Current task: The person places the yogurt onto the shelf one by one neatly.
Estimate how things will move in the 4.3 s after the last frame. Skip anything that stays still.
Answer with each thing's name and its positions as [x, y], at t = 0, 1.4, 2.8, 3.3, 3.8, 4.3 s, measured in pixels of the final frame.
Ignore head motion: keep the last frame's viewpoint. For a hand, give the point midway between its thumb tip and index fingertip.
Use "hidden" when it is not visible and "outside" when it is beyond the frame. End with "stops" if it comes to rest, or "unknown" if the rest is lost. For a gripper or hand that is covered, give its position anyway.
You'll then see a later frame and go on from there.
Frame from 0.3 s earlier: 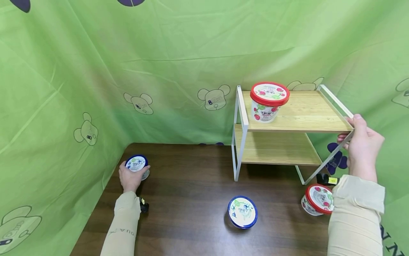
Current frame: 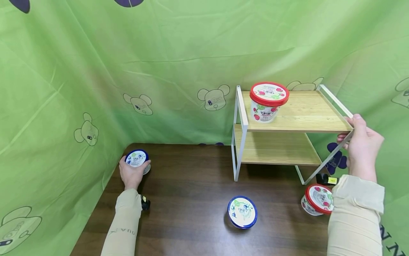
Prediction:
blue-lidded yogurt cup: [138, 161] [145, 159] [162, 156] [164, 154] [167, 152] [173, 150]
left hand: [139, 160] [146, 156] [164, 152] [167, 150] [171, 148] [177, 146]

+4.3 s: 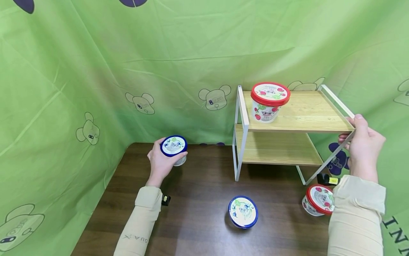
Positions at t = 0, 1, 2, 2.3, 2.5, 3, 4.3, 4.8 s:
blue-lidded yogurt cup: [174, 149] [190, 152] [192, 154] [192, 154] [194, 153] [199, 155] [211, 157] [213, 158]
left hand: [178, 146] [194, 149] [196, 150] [197, 151] [199, 151] [203, 152] [215, 154] [218, 155]

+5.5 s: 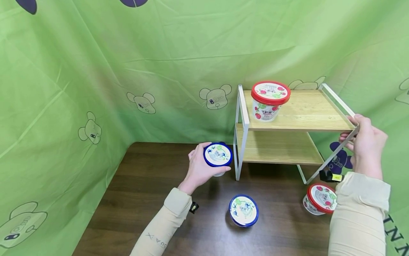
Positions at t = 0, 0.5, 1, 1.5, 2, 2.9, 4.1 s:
blue-lidded yogurt cup: [218, 158] [224, 162] [231, 166] [238, 170] [244, 171] [255, 171] [271, 164]
left hand: [224, 156] [231, 160] [238, 165] [245, 170] [251, 173] [262, 173] [277, 164]

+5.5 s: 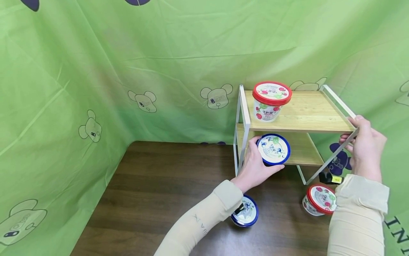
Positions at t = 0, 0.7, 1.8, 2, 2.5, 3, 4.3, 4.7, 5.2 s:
blue-lidded yogurt cup: [272, 151] [271, 150] [264, 143] stops
left hand: [277, 150] [274, 148] [267, 139] [266, 138] [266, 136] [268, 135] [270, 149] [259, 147] [252, 140]

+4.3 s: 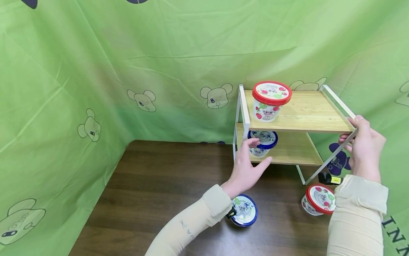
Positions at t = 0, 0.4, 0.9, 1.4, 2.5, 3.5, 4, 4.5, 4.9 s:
left hand: [270, 149] [258, 146] [251, 140] [251, 127] stops

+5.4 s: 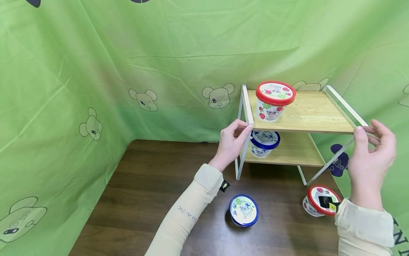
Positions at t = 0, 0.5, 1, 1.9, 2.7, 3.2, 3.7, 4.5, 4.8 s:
right hand: [374, 125] [353, 131] [327, 141] [296, 157] [277, 172] [271, 181] [265, 187] [253, 198] [249, 203]

